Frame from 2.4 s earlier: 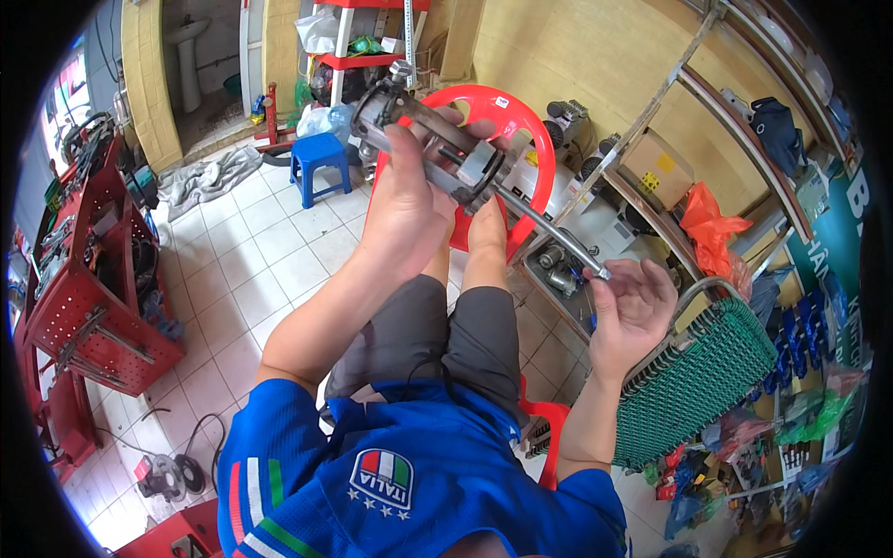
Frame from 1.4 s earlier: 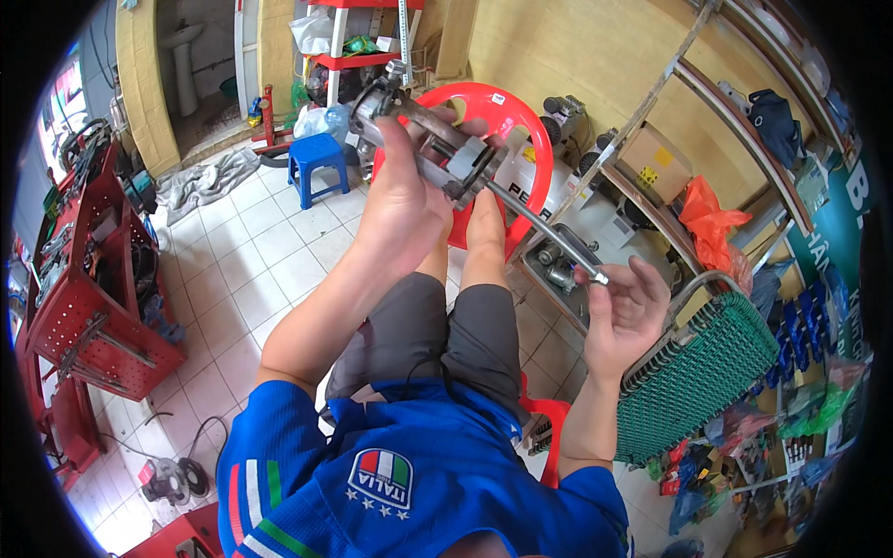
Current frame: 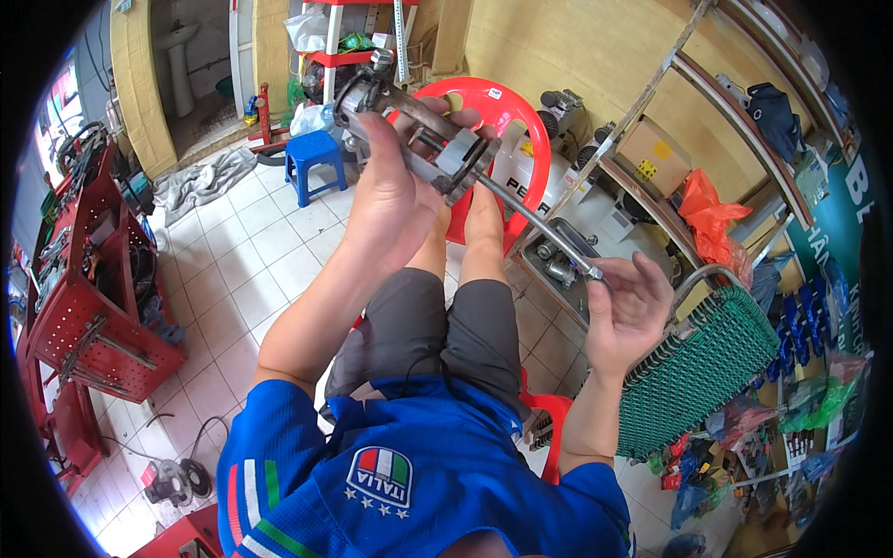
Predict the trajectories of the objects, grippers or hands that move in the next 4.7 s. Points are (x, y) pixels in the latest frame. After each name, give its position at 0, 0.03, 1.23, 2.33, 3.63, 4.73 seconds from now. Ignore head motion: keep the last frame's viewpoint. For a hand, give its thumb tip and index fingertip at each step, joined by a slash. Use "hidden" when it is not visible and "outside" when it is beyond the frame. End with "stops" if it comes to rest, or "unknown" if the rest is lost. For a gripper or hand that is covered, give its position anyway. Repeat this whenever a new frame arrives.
metal puller tool with threaded rod: (455, 155) (456, 155) (462, 160) (471, 173) (465, 164) (462, 161)
left hand: (351, 117)/(445, 106) (354, 116)/(445, 106) (361, 129)/(446, 108) (380, 134)/(459, 115) (364, 135)/(453, 110) (361, 133)/(448, 107)
right hand: (592, 283)/(640, 253) (592, 283)/(637, 252) (581, 275)/(633, 245) (600, 271)/(622, 244) (585, 274)/(614, 243) (577, 276)/(630, 240)

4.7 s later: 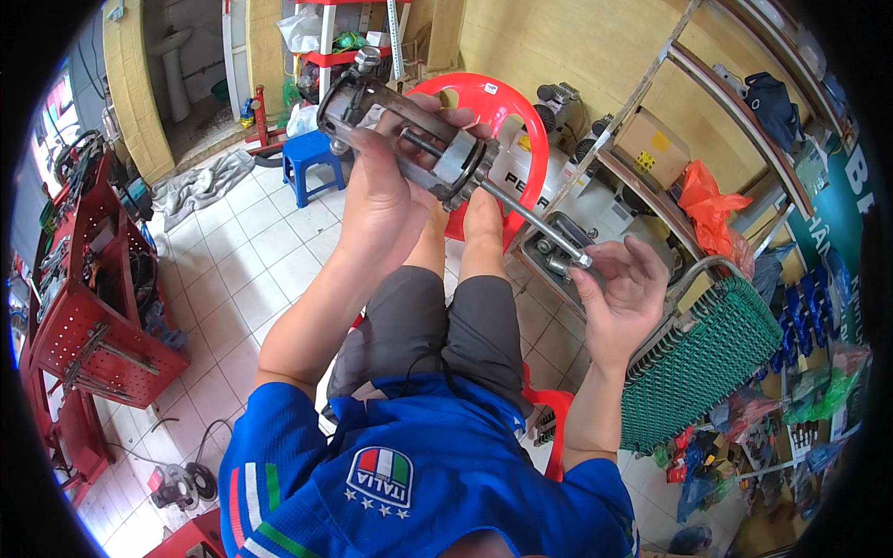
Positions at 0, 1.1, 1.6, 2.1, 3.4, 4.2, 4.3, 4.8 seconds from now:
metal puller tool with threaded rod: (453, 158) (467, 168) (452, 157) (461, 163) (476, 175) (471, 172) (464, 165) (479, 179)
left hand: (349, 133)/(438, 103) (369, 136)/(454, 114) (348, 128)/(440, 106) (358, 133)/(447, 111) (375, 138)/(460, 123) (371, 139)/(455, 117) (362, 136)/(447, 112) (388, 152)/(465, 124)
right hand: (576, 272)/(628, 233) (588, 274)/(616, 237) (577, 276)/(629, 240) (592, 274)/(624, 236) (597, 275)/(609, 240) (590, 277)/(612, 237) (591, 272)/(629, 232) (593, 269)/(618, 234)

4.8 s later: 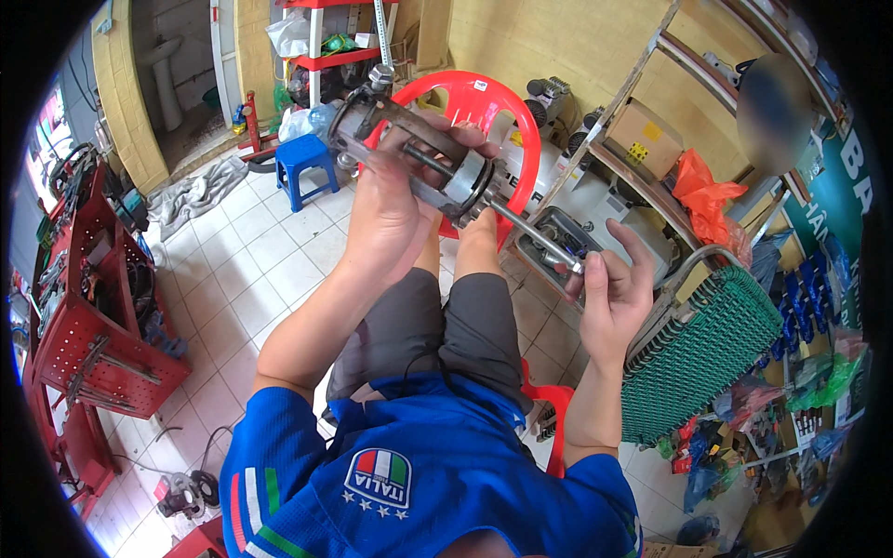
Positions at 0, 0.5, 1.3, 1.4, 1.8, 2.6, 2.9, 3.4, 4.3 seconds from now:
metal puller tool with threaded rod: (462, 177) (449, 170) (446, 169) (447, 170) (437, 176) (496, 224) (494, 223) (588, 229) (643, 233)
left hand: (369, 155)/(447, 123) (352, 149)/(433, 114) (346, 143)/(434, 111) (350, 141)/(431, 111) (461, 193)/(436, 128) (509, 261)/(516, 196) (526, 292)/(525, 187) (524, 280)/(523, 187) (507, 268)/(504, 251)
right hand: (585, 263)/(609, 226) (565, 273)/(615, 224) (563, 275)/(606, 227) (560, 271)/(592, 223) (588, 259)/(622, 213) (505, 297)/(591, 197) (487, 297)/(541, 216) (595, 245)/(602, 203) (677, 248)/(646, 203)

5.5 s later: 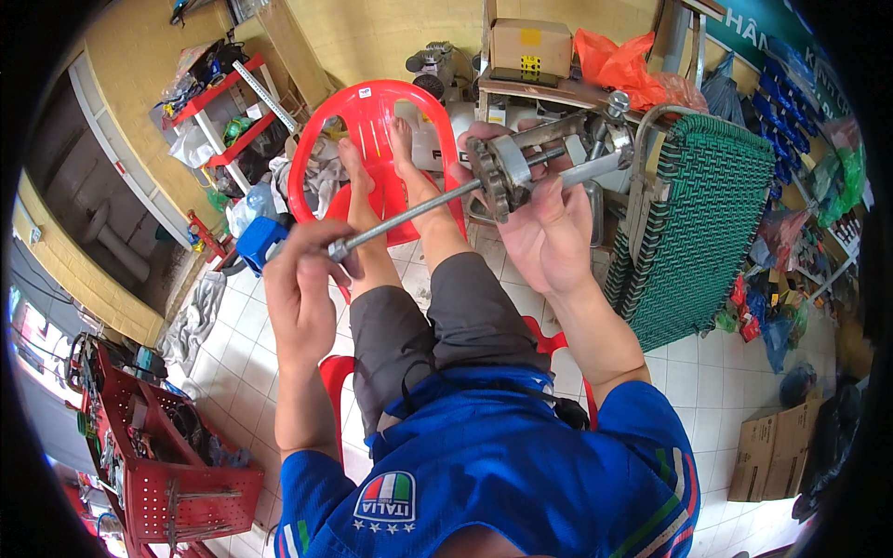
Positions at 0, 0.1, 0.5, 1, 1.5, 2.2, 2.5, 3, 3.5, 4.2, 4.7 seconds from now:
metal puller tool with threaded rod: (513, 166) (523, 153) (514, 162) (527, 154) (526, 155) (646, 112) (620, 89) (554, 61) (545, 73) (550, 81) (545, 86)
left hand: (318, 241)/(348, 247) (338, 241)/(337, 222) (330, 240)/(349, 255) (347, 249)/(324, 222) (293, 233)/(330, 222) (172, 204)/(198, 188) (197, 165)/(211, 163) (246, 205)/(264, 206) (286, 214)/(311, 218) (339, 186)/(365, 185) (350, 166)/(379, 175)
right hand: (559, 176)/(515, 118) (569, 162)/(522, 113) (557, 168)/(511, 116) (559, 162)/(529, 111) (575, 167)/(531, 114) (713, 139)/(663, 74) (642, 83)/(622, 52) (555, 60)/(558, 43) (544, 73)/(550, 58) (548, 80)/(550, 67) (543, 84)/(545, 72)

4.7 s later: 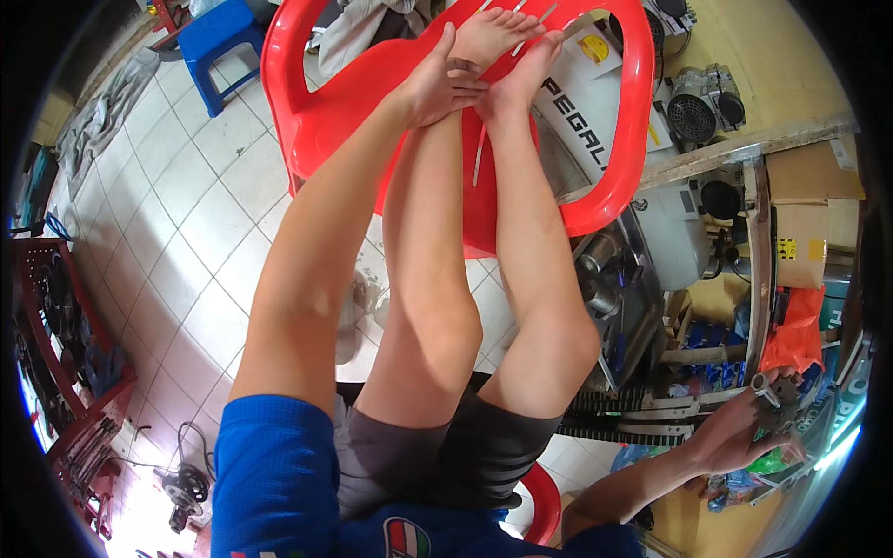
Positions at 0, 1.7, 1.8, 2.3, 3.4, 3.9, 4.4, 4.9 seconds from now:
metal puller tool with threaded rod: (779, 406) (759, 413) (762, 409) (761, 428) (737, 476) (713, 552) outside outside
left hand: (453, 28)/(480, 73) (396, 46)/(465, 78) (411, 20)/(456, 48) (384, 71)/(453, 118) (457, 206)/(490, 244) (428, 296)/(423, 252) unknown
right hand: (778, 439)/(793, 378) (766, 448)/(777, 387) (772, 444)/(780, 388) (763, 469)/(779, 404) (737, 515)/(768, 449) outside/(743, 535) outside outside

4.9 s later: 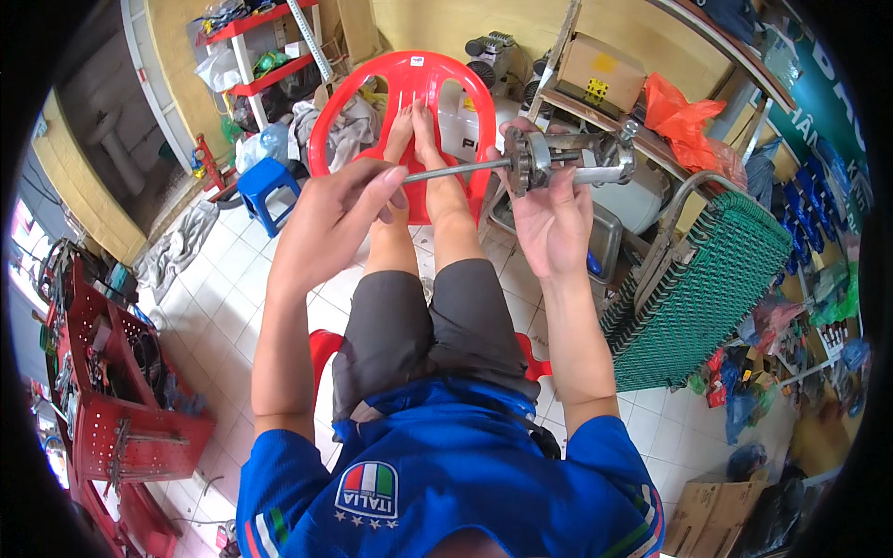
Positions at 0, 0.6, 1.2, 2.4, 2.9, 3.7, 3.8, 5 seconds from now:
metal puller tool with threaded rod: (540, 160) (576, 172) (588, 188) (602, 200) (606, 200) (598, 202) stops
left hand: (396, 179)/(399, 183) (395, 191)/(401, 191) (397, 204)/(403, 200) (401, 216)/(406, 222) (410, 246)/(408, 219) (411, 226)/(407, 194) (411, 217)/(406, 181) (410, 218)/(414, 201)
right hand: (575, 168)/(550, 125) (617, 184)/(583, 132) (633, 221)/(606, 143) (647, 244)/(621, 146) (638, 236)/(628, 152) (645, 245)/(616, 146) (646, 243)/(619, 147) (635, 238)/(614, 157)

